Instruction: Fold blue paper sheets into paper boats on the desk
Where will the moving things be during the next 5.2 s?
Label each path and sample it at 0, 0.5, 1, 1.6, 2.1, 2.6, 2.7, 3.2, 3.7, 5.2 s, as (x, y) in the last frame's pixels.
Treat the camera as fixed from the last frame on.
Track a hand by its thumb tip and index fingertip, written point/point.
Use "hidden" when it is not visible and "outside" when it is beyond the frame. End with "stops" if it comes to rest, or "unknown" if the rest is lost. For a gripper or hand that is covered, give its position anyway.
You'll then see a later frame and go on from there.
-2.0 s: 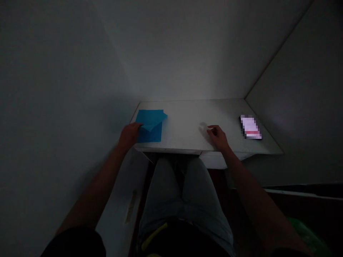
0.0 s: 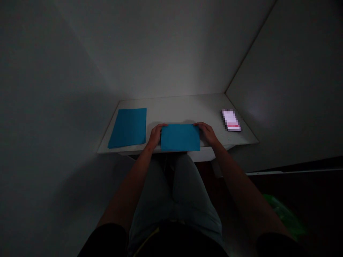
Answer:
blue paper sheet: (180, 137) (180, 134) (178, 137) (179, 137) (179, 139) (179, 142) (179, 143) (181, 132) (182, 144) (182, 149)
left hand: (161, 126)/(167, 126) (169, 133)/(165, 118) (176, 146)/(177, 135) (173, 146)/(175, 141) (171, 138)/(173, 130) (168, 153)/(170, 144) (167, 150)/(170, 145) (166, 129)/(164, 122) (167, 151)/(170, 143) (169, 149)/(172, 145)
right hand: (197, 125)/(194, 125) (189, 132)/(188, 125) (183, 149)/(180, 135) (186, 147)/(181, 137) (188, 136)/(183, 130) (193, 151)/(187, 144) (196, 148)/(189, 146) (192, 128)/(194, 118) (198, 149)/(192, 141) (194, 148)/(191, 143)

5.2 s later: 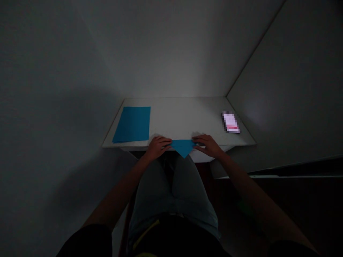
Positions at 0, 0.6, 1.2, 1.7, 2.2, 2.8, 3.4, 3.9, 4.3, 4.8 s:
blue paper sheet: (183, 147) (181, 125) (180, 128) (181, 131) (176, 132) (179, 136) (180, 135) (182, 131) (184, 125) (183, 126)
left hand: (171, 146)/(173, 143) (170, 129)/(168, 128) (171, 133)/(168, 131) (171, 132)/(169, 135) (172, 137)/(172, 129) (172, 134)/(174, 130) (174, 137)/(175, 135) (177, 133)/(178, 131) (182, 135)/(181, 131) (183, 136)/(179, 133)
right hand: (194, 147)/(192, 142) (194, 129)/(195, 128) (191, 132)/(192, 130) (190, 130)/(192, 129) (181, 137)/(175, 133) (184, 133)/(181, 130) (188, 137)/(185, 135) (189, 128)/(188, 129) (180, 129)/(185, 127) (181, 133)/(181, 124)

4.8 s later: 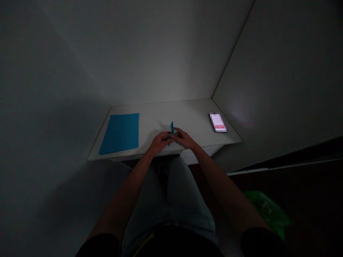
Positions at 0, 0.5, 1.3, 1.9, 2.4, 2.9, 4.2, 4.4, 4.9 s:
blue paper sheet: (172, 130) (175, 130) (171, 134) (169, 132) (170, 135) (170, 128) (172, 130) (189, 120) (196, 113)
left hand: (173, 140)/(169, 138) (171, 137)/(169, 136) (171, 141)/(170, 132) (164, 134)/(166, 132) (167, 134)/(168, 136) (160, 129)/(159, 135) (156, 130)/(155, 128) (146, 137)/(145, 135) (128, 148)/(130, 145)
right hand: (171, 137)/(171, 129) (172, 136)/(173, 127) (170, 138)/(172, 127) (177, 132)/(175, 132) (174, 133)/(175, 136) (182, 126)/(182, 129) (185, 133)/(185, 131) (196, 121)/(199, 121) (198, 116)/(203, 112)

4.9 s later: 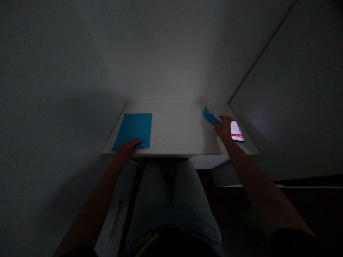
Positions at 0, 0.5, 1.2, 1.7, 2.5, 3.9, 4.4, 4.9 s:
blue paper sheet: (134, 131) (155, 131) (188, 133) (182, 145) (180, 145) stops
left hand: (140, 146)/(141, 142) (155, 130)/(156, 128) (174, 134)/(172, 132) (165, 133)/(169, 133) (171, 141)/(174, 134) (172, 146)/(175, 144) (169, 150)/(170, 148) (167, 140)/(165, 134)
right hand: (213, 121)/(218, 117) (179, 137)/(183, 118) (199, 130)/(198, 126) (200, 134)/(198, 137) (186, 145)/(185, 141) (188, 144)/(186, 139) (192, 151)/(190, 150) (191, 141)/(190, 133)

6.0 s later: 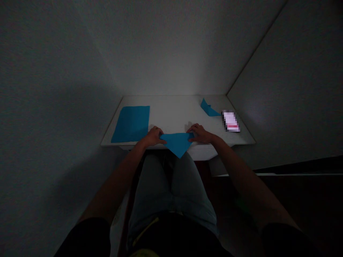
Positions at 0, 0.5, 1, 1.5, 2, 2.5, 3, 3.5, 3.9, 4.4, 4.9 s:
blue paper sheet: (178, 143) (179, 144) (178, 144) (178, 140) (178, 139) (177, 139) (177, 138) (178, 140) (181, 137) (179, 125) (179, 127)
left hand: (165, 143)/(162, 136) (165, 141)/(166, 134) (167, 141)/(168, 137) (164, 136)/(167, 135) (166, 135)/(167, 130) (165, 134)/(166, 129) (164, 134)/(166, 128) (164, 136)/(167, 134) (168, 142)/(167, 142) (168, 131)/(166, 128) (169, 133)/(167, 130)
right hand: (189, 141)/(187, 133) (191, 138)/(189, 136) (188, 146)/(187, 139) (186, 147)/(187, 136) (186, 147)/(187, 136) (186, 146)/(187, 136) (187, 145)/(187, 135) (187, 146)/(187, 136) (190, 139)/(190, 138) (192, 130)/(193, 130) (189, 132)/(190, 127)

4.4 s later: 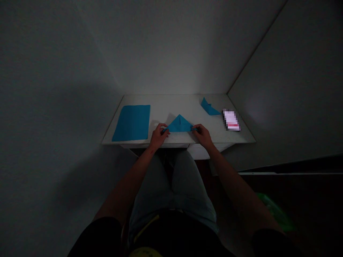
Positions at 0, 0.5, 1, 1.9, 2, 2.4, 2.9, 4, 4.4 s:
blue paper sheet: (180, 124) (179, 126) (180, 126) (179, 131) (177, 133) (177, 133) (177, 136) (178, 131) (180, 126)
left hand: (168, 130)/(167, 127) (170, 132)/(168, 129) (169, 133)/(167, 128) (173, 134)/(170, 138) (174, 136)/(168, 139) (172, 137)/(172, 132) (172, 134)/(174, 130) (175, 131)/(173, 127) (179, 135)/(179, 129)
right hand: (192, 129)/(193, 129) (189, 131)/(191, 126) (191, 130)/(191, 125) (185, 128)/(186, 122) (183, 131)/(180, 127) (184, 138)/(180, 133) (184, 137)/(180, 134) (187, 128)/(186, 126) (176, 132)/(180, 125)

